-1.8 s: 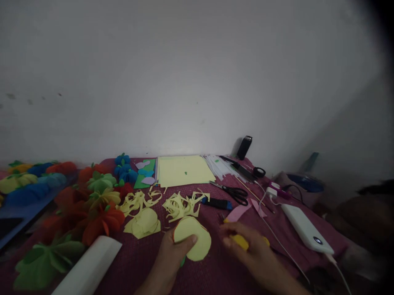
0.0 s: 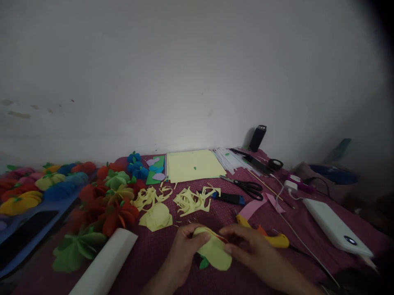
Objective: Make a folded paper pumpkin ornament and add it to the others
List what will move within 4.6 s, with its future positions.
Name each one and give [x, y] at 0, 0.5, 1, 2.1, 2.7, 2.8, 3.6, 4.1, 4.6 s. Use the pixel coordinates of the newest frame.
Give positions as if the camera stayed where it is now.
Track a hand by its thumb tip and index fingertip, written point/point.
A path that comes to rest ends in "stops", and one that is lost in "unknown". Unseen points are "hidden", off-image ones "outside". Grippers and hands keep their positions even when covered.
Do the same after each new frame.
yellow and orange paper pumpkin with green stem: [212, 247] [206, 242] [203, 237] [210, 245] [204, 226] [204, 224] [203, 235] [206, 237] [206, 229]
left hand: [211, 234]/[211, 236] [204, 227]/[204, 226] [202, 224]/[201, 222] [205, 231]/[205, 229] [199, 225]/[197, 221] [201, 228]/[199, 226] [210, 237]/[212, 233] [209, 233]/[211, 236] [206, 227]/[205, 218]
right hand: [226, 237]/[222, 237] [257, 194]/[251, 190] unknown

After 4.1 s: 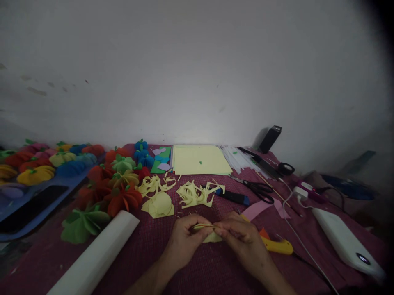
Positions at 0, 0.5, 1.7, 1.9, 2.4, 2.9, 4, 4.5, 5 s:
yellow and orange paper pumpkin with green stem: [207, 232] [208, 224] [210, 222] [208, 216] [209, 217] [214, 224] [219, 214] [212, 218] [213, 219]
left hand: [211, 228]/[212, 231] [209, 222]/[207, 213] [201, 215]/[206, 219] [197, 210]/[201, 217] [200, 210]/[203, 216] [206, 217]/[210, 218] [203, 238]/[216, 224] [207, 242]/[221, 228] [208, 231]/[214, 224]
right hand: [217, 230]/[213, 232] [218, 223]/[216, 226] [230, 207]/[222, 198] [220, 220]/[216, 208] [226, 219]/[221, 208] [225, 221]/[219, 210] [225, 217]/[226, 211] [223, 223]/[217, 216] [223, 221]/[219, 226]

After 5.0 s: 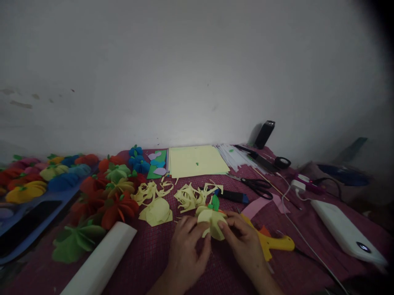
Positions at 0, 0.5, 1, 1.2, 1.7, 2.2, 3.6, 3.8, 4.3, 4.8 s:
left hand: [207, 235]/[213, 228] [199, 221]/[203, 222] [205, 228]/[208, 228] [205, 229]/[209, 229] [206, 233]/[212, 233] [207, 234]/[212, 232] [204, 227]/[205, 234] [203, 228]/[203, 221] [206, 235]/[212, 232] [210, 229]/[212, 234]
right hand: [221, 224]/[219, 229] [222, 229]/[217, 220] [222, 231]/[218, 224] [224, 230]/[219, 222] [221, 223]/[218, 226] [221, 226]/[219, 229] [224, 225]/[220, 222] [224, 225]/[220, 223] [222, 226]/[217, 222] [216, 236]/[212, 226]

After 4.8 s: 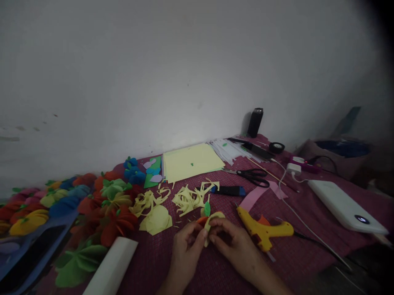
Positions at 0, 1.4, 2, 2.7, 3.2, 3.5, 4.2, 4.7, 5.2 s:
left hand: [206, 230]/[209, 234] [202, 226]/[203, 231] [203, 228]/[204, 230] [203, 230]/[203, 229] [202, 229]/[206, 226] [205, 233]/[211, 229] [203, 234]/[210, 230] [207, 240]/[213, 238] [206, 240]/[211, 235]
right hand: [213, 236]/[208, 226] [217, 233]/[212, 234] [211, 236]/[211, 237] [213, 233]/[211, 237] [223, 233]/[219, 232] [220, 237]/[216, 240] [217, 236]/[212, 241] [220, 231]/[221, 246] [219, 231]/[221, 248]

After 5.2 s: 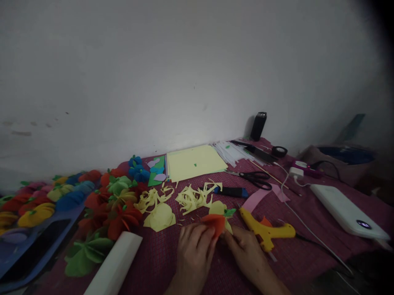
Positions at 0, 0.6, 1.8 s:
yellow and orange paper pumpkin with green stem: [217, 222] [211, 222] [203, 219]
left hand: [210, 237]/[215, 232] [202, 232]/[212, 229] [198, 224]/[202, 221]
right hand: [223, 229]/[224, 246] [215, 238]/[207, 235] [221, 237]/[215, 224]

